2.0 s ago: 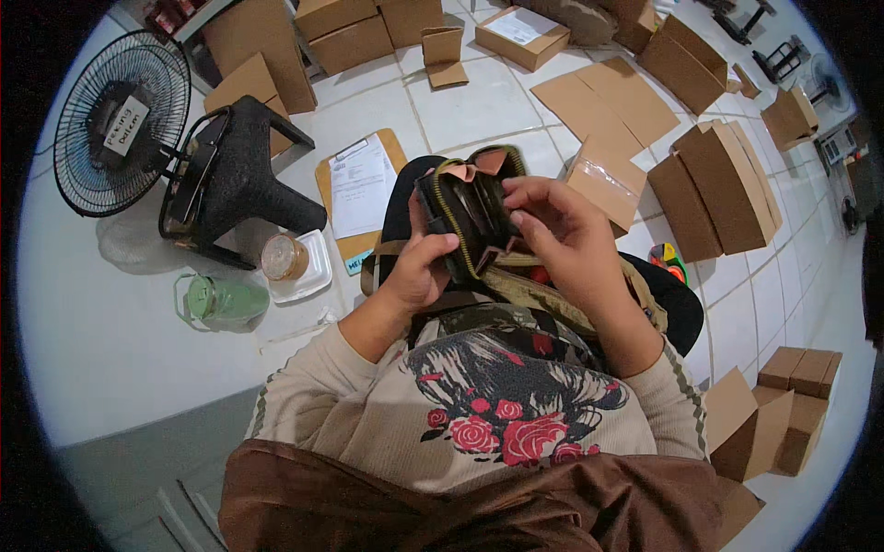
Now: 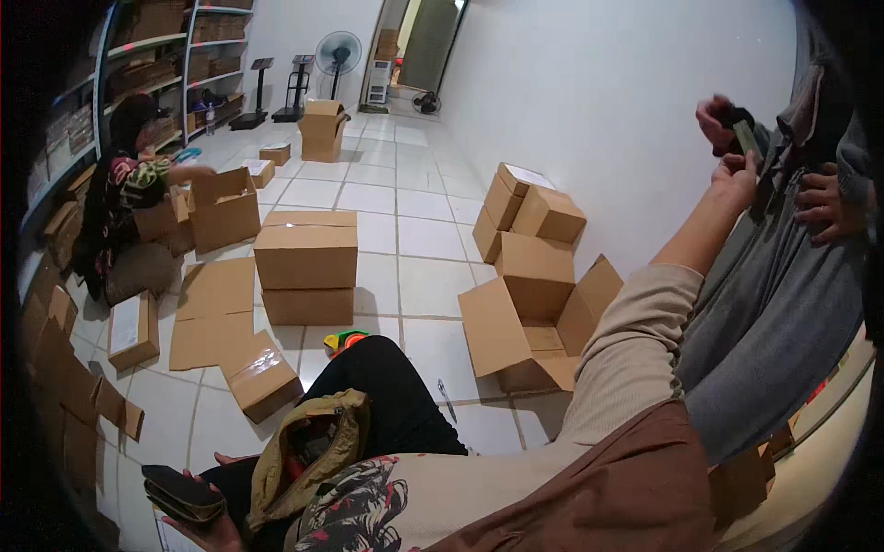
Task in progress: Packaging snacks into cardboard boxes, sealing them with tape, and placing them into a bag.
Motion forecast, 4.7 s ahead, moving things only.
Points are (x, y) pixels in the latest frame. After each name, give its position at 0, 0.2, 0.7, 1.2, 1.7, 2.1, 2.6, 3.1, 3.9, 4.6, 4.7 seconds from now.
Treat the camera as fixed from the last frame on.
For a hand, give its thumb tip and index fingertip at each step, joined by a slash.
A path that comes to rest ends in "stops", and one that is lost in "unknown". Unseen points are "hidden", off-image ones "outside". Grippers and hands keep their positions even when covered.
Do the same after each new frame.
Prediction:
black zip wallet: (184, 494) (184, 498) (200, 468) (230, 430) (225, 400) (298, 423) hidden hidden hidden hidden hidden
khaki waist bag: (307, 453) (307, 453) (307, 453) (321, 468) (306, 462) (330, 457) (300, 461) (292, 438) (321, 428) outside outside
left hand: (164, 510)/(170, 476) (167, 507)/(174, 475) (177, 482)/(196, 447) (210, 440)/(197, 420) (201, 407)/(187, 397) (322, 444)/(263, 398) (279, 490)/(266, 468) (356, 394)/(335, 389) (309, 463)/(286, 443) outside unknown
right hand: (753, 151)/(749, 154) (749, 152)/(747, 155) (454, 221)/(441, 203) (284, 463)/(290, 470) (289, 409)/(308, 423) (285, 392)/(300, 397) (322, 447)/(289, 433) (362, 395)/(340, 378) (309, 411)/(287, 373) (202, 401)/(191, 407) (224, 404)/(215, 409)

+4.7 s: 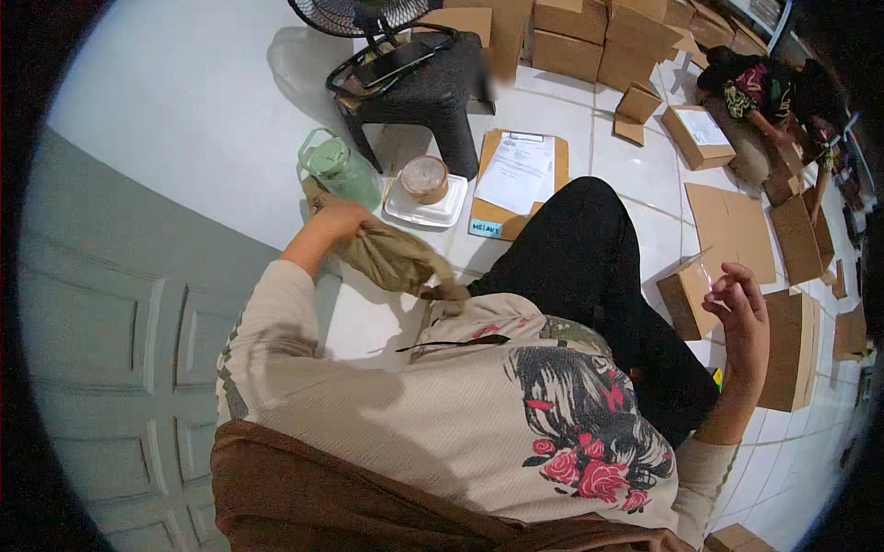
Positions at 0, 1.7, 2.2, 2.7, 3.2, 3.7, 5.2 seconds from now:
khaki waist bag: (387, 255) (453, 265) (453, 265) hidden hidden hidden hidden
small taped cardboard box: (689, 295) (689, 295) (689, 295) (689, 295) (683, 301) (748, 376) (697, 450)
left hand: (361, 236)/(373, 229) (161, 133)/(176, 114) (205, 117)/(222, 101) (638, 157)/(645, 140) (687, 275)/(676, 281) (735, 329)/(713, 337) (687, 445)/(712, 388)

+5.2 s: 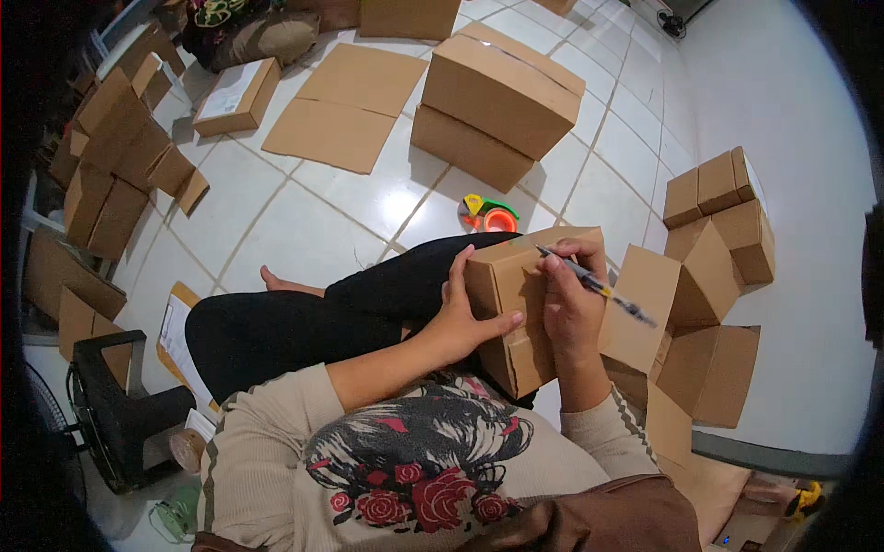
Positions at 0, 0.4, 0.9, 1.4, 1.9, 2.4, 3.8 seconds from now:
ballpoint pen: (597, 286) (588, 308) (576, 317) (600, 282) (580, 315) stops
left hand: (515, 321)/(464, 248) (518, 330)/(471, 249) (517, 329)/(470, 250) (515, 340)/(459, 249) (519, 347)/(465, 247) stops
right hand: (553, 260)/(564, 247) (532, 287)/(547, 290) (525, 291)/(537, 294) (574, 257)/(578, 252) (529, 287)/(538, 289) (533, 287)/(543, 291) (537, 284)/(549, 290)

